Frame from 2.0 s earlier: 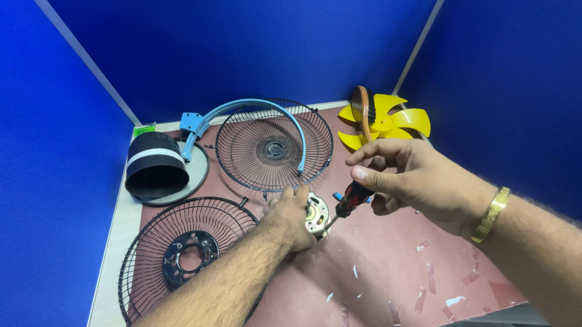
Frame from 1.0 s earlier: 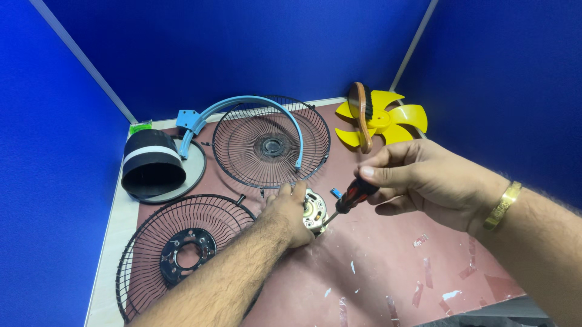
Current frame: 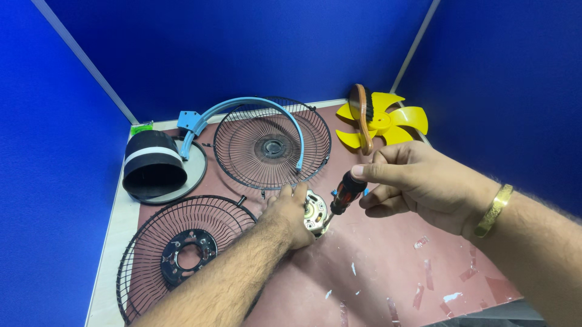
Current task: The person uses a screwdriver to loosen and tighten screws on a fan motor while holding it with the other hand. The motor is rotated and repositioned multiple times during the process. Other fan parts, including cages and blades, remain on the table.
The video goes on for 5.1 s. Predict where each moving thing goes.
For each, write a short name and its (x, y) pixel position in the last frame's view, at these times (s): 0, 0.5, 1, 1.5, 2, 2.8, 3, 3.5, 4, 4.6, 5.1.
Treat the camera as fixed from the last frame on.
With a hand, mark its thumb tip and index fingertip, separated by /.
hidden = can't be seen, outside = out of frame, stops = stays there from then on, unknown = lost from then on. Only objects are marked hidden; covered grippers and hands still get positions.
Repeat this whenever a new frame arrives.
right hand: (358, 169)/(361, 176) (363, 155)/(356, 162) (359, 157)/(349, 154) (351, 163)/(362, 172) (352, 152)/(349, 159) (361, 178)/(354, 175) (365, 181)/(369, 180) (363, 171)/(359, 167) (359, 180)/(367, 172) (363, 188)/(363, 171) (354, 182)/(357, 170)

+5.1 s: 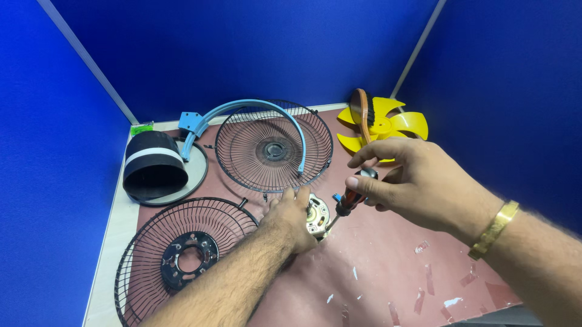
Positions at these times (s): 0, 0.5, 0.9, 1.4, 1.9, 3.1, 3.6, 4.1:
red and black screwdriver: (348, 203) (348, 204) (348, 204) (354, 210) (392, 223) (385, 250) (378, 250) (381, 256)
left hand: (311, 251)/(305, 193) (311, 251)/(304, 191) (310, 250)/(304, 190) (311, 248)/(304, 190) (314, 248)/(304, 191) (326, 238)/(302, 187) (329, 231)/(297, 187) (331, 231)/(298, 192)
right hand: (356, 188)/(359, 176) (362, 188)/(368, 175) (359, 190)/(371, 178) (354, 185)/(378, 203) (436, 207)/(433, 224) (410, 286)/(409, 268) (406, 284)/(403, 266) (400, 206)/(397, 195)

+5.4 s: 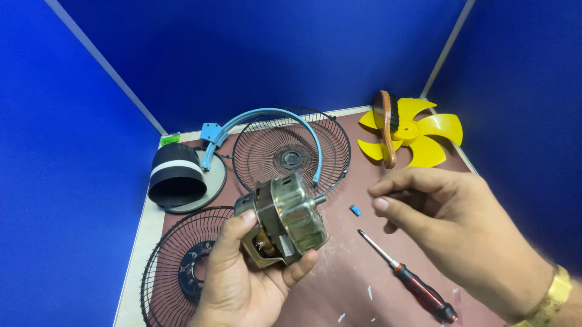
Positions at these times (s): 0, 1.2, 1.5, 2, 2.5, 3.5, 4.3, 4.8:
small metal nut: hidden (316, 217) hidden hidden hidden (308, 205) (304, 208) (300, 207)
left hand: (250, 212)/(285, 198) (273, 232)/(265, 192) (268, 231)/(263, 192) (274, 228)/(264, 193) (265, 219)/(259, 185) (258, 217)/(268, 183) (254, 221)/(268, 181) (254, 221)/(266, 180)
right hand: (383, 207)/(378, 195) (328, 229)/(327, 219) (326, 229)/(317, 214) (330, 233)/(328, 216) (320, 227)/(313, 207) (323, 217)/(320, 202) (313, 228)/(318, 210) (310, 221)/(320, 212)

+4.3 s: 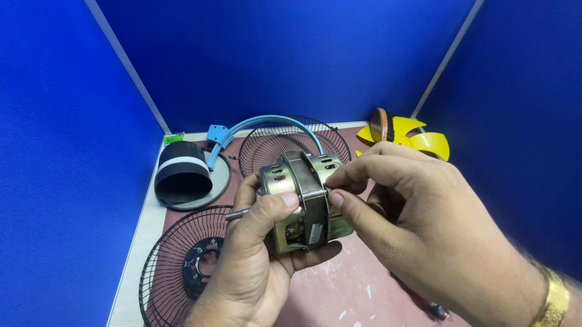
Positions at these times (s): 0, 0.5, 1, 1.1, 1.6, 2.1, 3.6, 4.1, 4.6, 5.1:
metal fan motor: (305, 200) (303, 200) (302, 198) (304, 199) (306, 203) (307, 204) (314, 205) stops
left hand: (286, 197)/(286, 172) (286, 197)/(286, 171) (284, 194)/(285, 170) (285, 195)/(286, 171) (285, 196)/(290, 175) (287, 197)/(291, 175) (292, 197)/(297, 172) stops
right hand: (336, 207)/(339, 193) (334, 200)/(341, 194) (343, 201)/(339, 187) (340, 203)/(342, 189) (336, 201)/(338, 186) (342, 210)/(338, 194) (363, 214)/(345, 183) stops

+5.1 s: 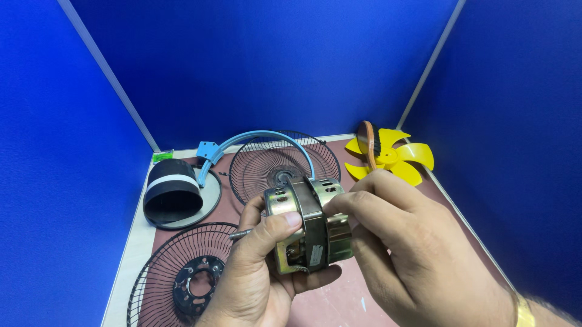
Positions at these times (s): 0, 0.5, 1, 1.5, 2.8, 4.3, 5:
metal fan motor: (308, 224) (309, 225) (308, 226) (307, 231) (308, 231) (302, 209) (300, 214)
left hand: (290, 218)/(291, 193) (291, 217)/(290, 195) (291, 217)/(289, 195) (294, 219)/(286, 206) (304, 210)/(290, 213) (279, 190)/(282, 186) (277, 189)/(282, 193)
right hand: (355, 232)/(336, 207) (354, 230)/(338, 206) (358, 227)/(340, 207) (347, 234)/(333, 217) (348, 223)/(333, 212) (360, 205)/(325, 186) (369, 220)/(333, 172)

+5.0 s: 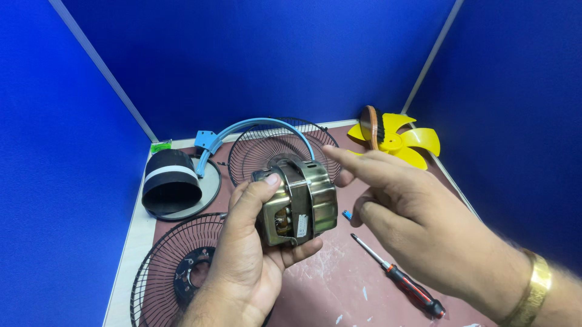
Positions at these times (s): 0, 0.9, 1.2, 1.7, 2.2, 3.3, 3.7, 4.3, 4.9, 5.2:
red and black screwdriver: (399, 277) (408, 255) (383, 265) (379, 278) (383, 294) (378, 276) (376, 280) (378, 272) stops
metal fan motor: (295, 201) (299, 240) (298, 245) (310, 247) (307, 258) (311, 253) stops
left hand: (269, 175)/(277, 179) (321, 241)/(286, 221) (326, 248)/(293, 230) (334, 271)/(297, 228) (330, 281)/(292, 235) (328, 287)/(299, 233) (330, 288)/(300, 230) (331, 287)/(298, 226) unknown
right hand: (366, 206)/(329, 157) (409, 277)/(416, 268) (397, 289)/(397, 269) (397, 302)/(394, 285) (404, 320)/(398, 294) (401, 296)/(396, 284) (399, 297)/(395, 285) (402, 289)/(402, 282) (402, 290)/(405, 283) (403, 287)/(400, 278)

